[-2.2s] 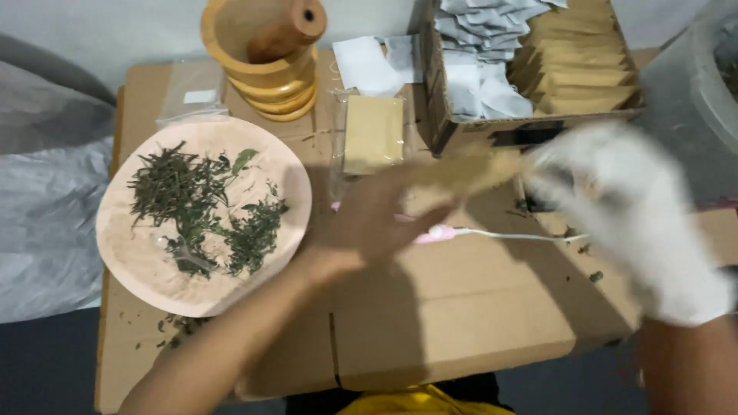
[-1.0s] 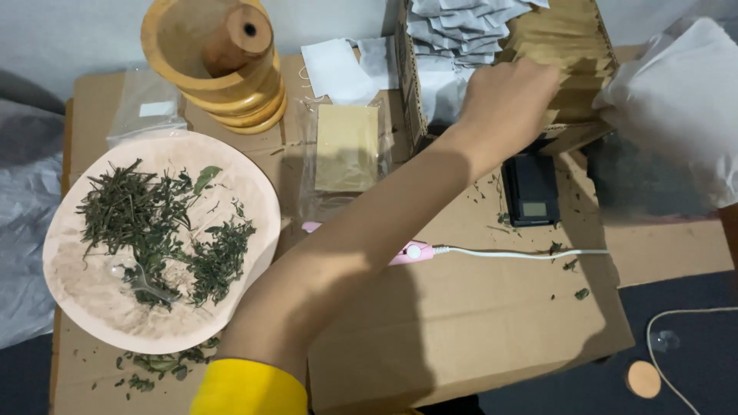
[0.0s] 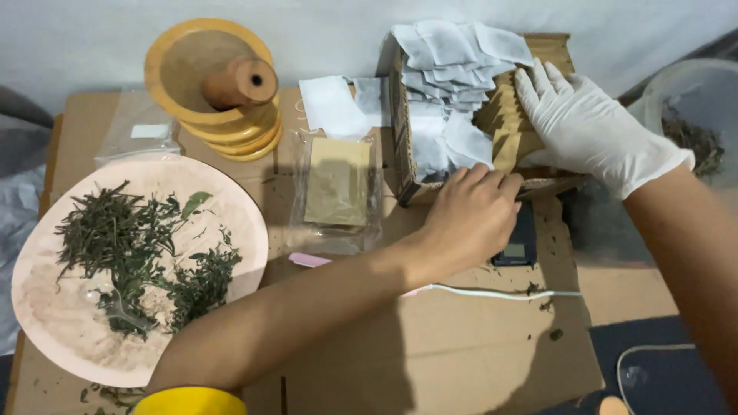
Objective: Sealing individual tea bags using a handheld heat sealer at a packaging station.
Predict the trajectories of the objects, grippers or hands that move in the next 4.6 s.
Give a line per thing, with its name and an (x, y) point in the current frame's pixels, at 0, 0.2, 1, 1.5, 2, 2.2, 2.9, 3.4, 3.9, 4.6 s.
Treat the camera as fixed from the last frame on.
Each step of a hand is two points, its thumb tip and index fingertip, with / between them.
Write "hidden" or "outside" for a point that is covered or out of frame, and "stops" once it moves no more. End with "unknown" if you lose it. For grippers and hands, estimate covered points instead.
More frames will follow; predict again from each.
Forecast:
brown paper sachet: (518, 153) (517, 152) (534, 162) (531, 155) (529, 160) hidden hidden hidden hidden hidden
white tea bag: (468, 141) (468, 141) (468, 141) (468, 141) (468, 141) (468, 141) (467, 140) (467, 138) (379, 182) (302, 226)
left hand: (517, 206)/(514, 188) (507, 206)/(516, 186) (484, 201)/(505, 178) (481, 205)/(506, 174) (440, 178)/(457, 138) (352, 181)/(358, 145) (323, 272)/(333, 261) (318, 267)/(331, 259) (334, 298)/(311, 233) (273, 236)/(289, 231)
right hand: (524, 168)/(518, 75) (530, 163)/(517, 71) (550, 158)/(553, 53) (519, 163)/(546, 67) (528, 161)/(562, 63) (474, 185)/(490, 124) (460, 151)/(472, 139) (471, 137)/(477, 150) (384, 212)/(384, 213) (368, 319)/(374, 240)

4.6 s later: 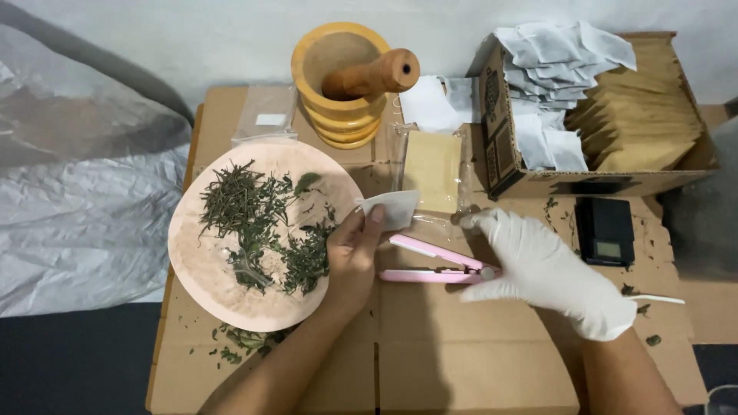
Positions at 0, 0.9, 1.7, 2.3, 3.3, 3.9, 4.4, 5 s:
white tea bag: (392, 210) (402, 226) (430, 230) (434, 240) (434, 248) hidden hidden hidden
pink handheld heat sealer: (438, 264) (466, 211) (450, 236) (452, 238) (453, 240) (455, 247) (457, 251) (442, 264)
left hand: (378, 212)/(389, 209) (403, 228)/(409, 219) (423, 240)/(424, 227) (427, 246)/(423, 252) (433, 254)/(426, 207) (442, 259)/(434, 227) (453, 265)/(445, 243) (453, 277)/(441, 253)
right hand: (459, 295)/(468, 223) (483, 241)/(462, 183) (445, 262)/(453, 226) (450, 254)/(460, 232) (453, 246)/(468, 229) (456, 251)/(464, 235) (453, 244)/(461, 233) (445, 240)/(459, 245)

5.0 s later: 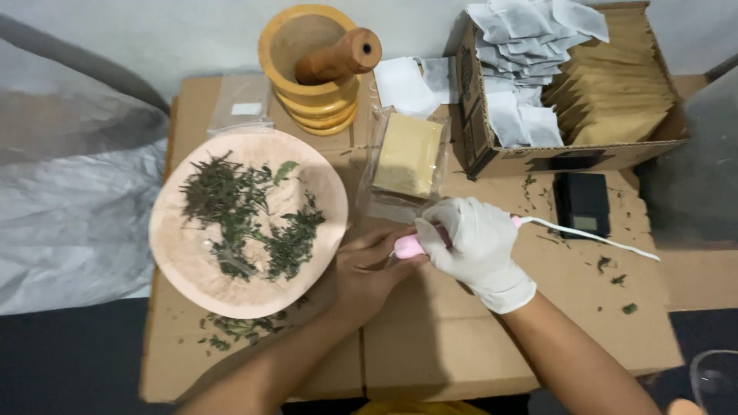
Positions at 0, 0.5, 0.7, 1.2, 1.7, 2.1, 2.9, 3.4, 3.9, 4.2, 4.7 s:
pink handheld heat sealer: (415, 244) (420, 243) (426, 242) (426, 237) (421, 234) (420, 234) (419, 228) (421, 225) (421, 226) (421, 225) (418, 218)
left hand: (427, 256)/(414, 234) (436, 252)/(422, 230) (437, 252)/(422, 225) (429, 248)/(416, 222) (423, 242)/(411, 220) (425, 246)/(413, 218) (425, 236)/(412, 212) (422, 235)/(410, 210) (427, 235)/(410, 213) (428, 233)/(411, 211) (425, 227)/(410, 207)
right hand: (419, 221)/(434, 225) (430, 218)/(442, 227) (432, 219)/(446, 234) (435, 212)/(449, 237) (426, 212)/(441, 232) (431, 207)/(425, 214) (425, 211)/(441, 223) (427, 203)/(440, 218) (425, 204)/(438, 218) (424, 201)/(441, 217) (427, 195)/(440, 215)

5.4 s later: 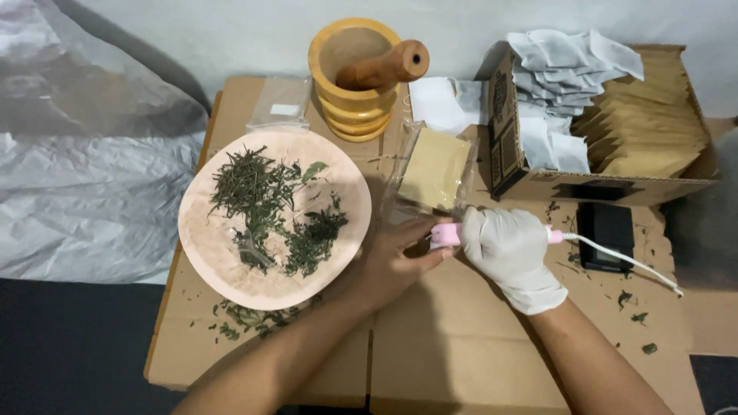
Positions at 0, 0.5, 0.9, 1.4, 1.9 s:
pink handheld heat sealer: (452, 235) (450, 240) (462, 245) (484, 239) (466, 240)
left hand: (451, 252)/(449, 218) (448, 239)/(435, 263) (447, 246)/(451, 251) (440, 253)/(448, 238) (445, 249)/(448, 242)
right hand: (465, 225)/(480, 249) (466, 221)/(481, 242) (481, 231)/(485, 247) (487, 220)/(506, 235) (479, 219)/(495, 242)

